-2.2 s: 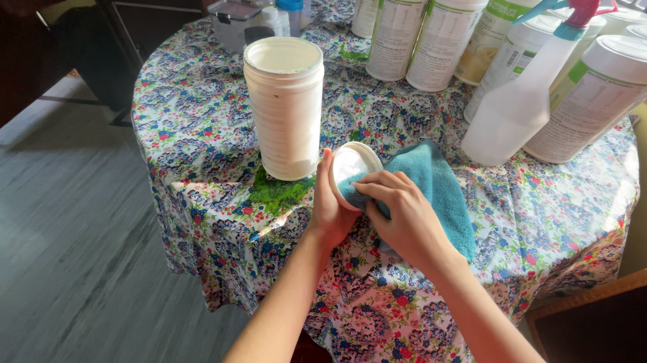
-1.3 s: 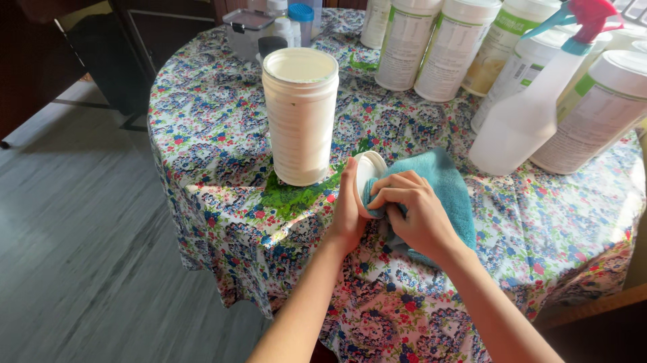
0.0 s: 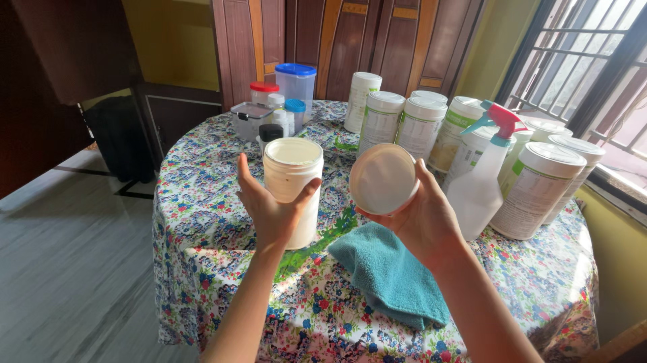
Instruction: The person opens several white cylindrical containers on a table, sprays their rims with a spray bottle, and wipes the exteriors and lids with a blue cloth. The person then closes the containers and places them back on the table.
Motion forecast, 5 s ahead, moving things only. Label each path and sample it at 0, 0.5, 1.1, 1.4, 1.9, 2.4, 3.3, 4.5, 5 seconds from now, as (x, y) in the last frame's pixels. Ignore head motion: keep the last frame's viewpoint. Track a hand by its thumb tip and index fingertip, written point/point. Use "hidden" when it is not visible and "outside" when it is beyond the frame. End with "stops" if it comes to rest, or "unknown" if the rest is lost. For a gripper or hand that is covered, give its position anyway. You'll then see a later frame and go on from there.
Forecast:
white ribbed container: (294, 192) (344, 208) (348, 211) (351, 212) (352, 213) (352, 210) (352, 215) (347, 210) (348, 212)
white round lid: (384, 179) (349, 157) (351, 163) (353, 164) (356, 160) (355, 160) (357, 170) (355, 167) (353, 166)
left hand: (318, 180)/(243, 154) (361, 208)/(328, 158) (363, 208)/(329, 157) (363, 209)/(332, 158) (364, 210)/(333, 158) (361, 210)/(331, 158) (363, 213)/(332, 161) (359, 207)/(326, 162) (357, 203)/(324, 161)
right hand: (421, 162)/(383, 159) (345, 182)/(340, 146) (346, 186)/(336, 152) (339, 189)/(345, 143) (366, 191)/(336, 150) (373, 188)/(328, 152) (351, 207)/(367, 156) (334, 183)/(381, 154) (349, 193)/(379, 132)

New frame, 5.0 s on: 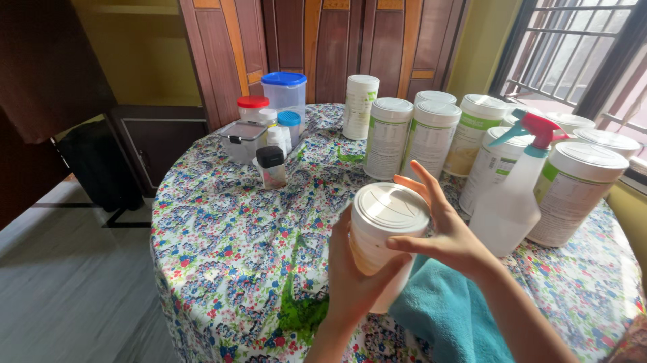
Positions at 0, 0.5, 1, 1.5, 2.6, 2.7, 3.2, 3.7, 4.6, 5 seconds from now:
white ribbed container: (382, 254) (384, 244) (397, 175) (371, 135) (387, 127) (385, 128) (385, 127) (385, 129) (397, 146) (397, 146)
white round lid: (390, 209) (391, 201) (408, 134) (374, 100) (386, 96) (382, 96) (377, 97) (386, 102) (404, 123) (404, 123)
white container with green logo: (359, 108) (359, 108) (359, 108) (359, 108) (358, 112) (359, 111) (363, 115) (339, 93) (350, 213) (371, 249)
white round lid: (363, 80) (363, 80) (363, 80) (363, 80) (360, 77) (358, 76) (357, 82) (345, 63) (368, 176) (381, 217)
left hand: (404, 258)/(353, 206) (405, 252)/(356, 202) (410, 181)/(367, 140) (383, 134)/(342, 111) (399, 136)/(364, 114) (399, 137)/(365, 116) (399, 138)/(366, 116) (399, 143)/(360, 122) (381, 252)/(331, 201) (406, 293)/(349, 237)
right hand: (391, 244)/(413, 162) (389, 241)/(405, 170) (405, 178)/(410, 120) (393, 140)/(401, 100) (370, 90)/(368, 67) (359, 97)/(361, 65) (351, 106)/(361, 72) (340, 89)/(346, 48) (359, 206)/(356, 162) (369, 250)/(370, 195)

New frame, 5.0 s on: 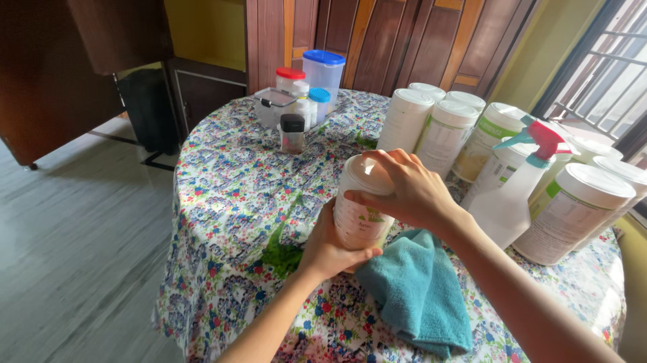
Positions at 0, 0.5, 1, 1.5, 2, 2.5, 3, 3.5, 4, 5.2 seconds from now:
white container with green logo: (363, 217) (367, 218) (366, 209) (371, 210) (372, 212) (370, 211) (371, 208) (361, 208) (358, 202) (358, 202)
white round lid: (370, 175) (375, 178) (375, 170) (371, 169) (373, 172) (377, 166) (417, 174) (402, 208) hidden (405, 206)
left hand: (378, 253)/(340, 193) (380, 254)/(351, 192) (377, 253)/(346, 191) (379, 251)/(346, 191) (379, 252)/(346, 191) (380, 251)/(346, 190) (381, 250)/(348, 190) (365, 229)/(313, 184) (457, 161)/(437, 120) (541, 128)/(534, 127)
right hand: (351, 201)/(366, 154) (360, 198)/(372, 152) (374, 206)/(356, 156) (377, 153)/(378, 172) (383, 147)/(360, 166) (363, 195)/(357, 149) (424, 158)/(421, 163) (421, 202)/(429, 193) (529, 162)/(526, 158) (557, 155)/(558, 144)

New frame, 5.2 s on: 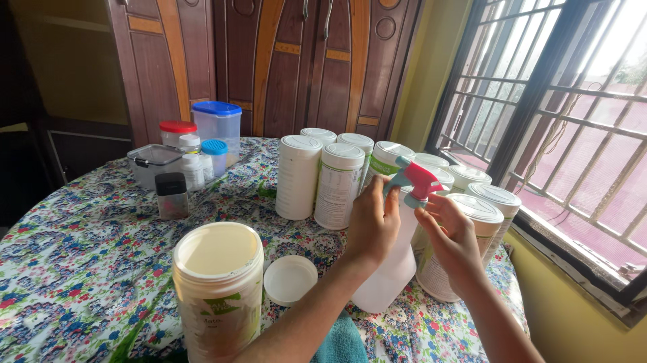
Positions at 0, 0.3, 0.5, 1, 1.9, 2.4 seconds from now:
white container with green logo: (220, 297) (220, 297) (220, 297) (230, 310) (233, 304) (227, 299)
spray bottle with pink head: (391, 257) (408, 281) (407, 316) outside outside outside
left hand: (397, 187)/(392, 186) (397, 182)/(397, 182) (392, 191)/(397, 180) (213, 281)/(224, 267) (188, 306)/(203, 287) (159, 299)/(172, 280)
right hand: (419, 212)/(421, 199) (413, 205)/(410, 190) (400, 223)/(395, 198) outside/(342, 289) outside/(292, 309) (309, 360)/(298, 300)

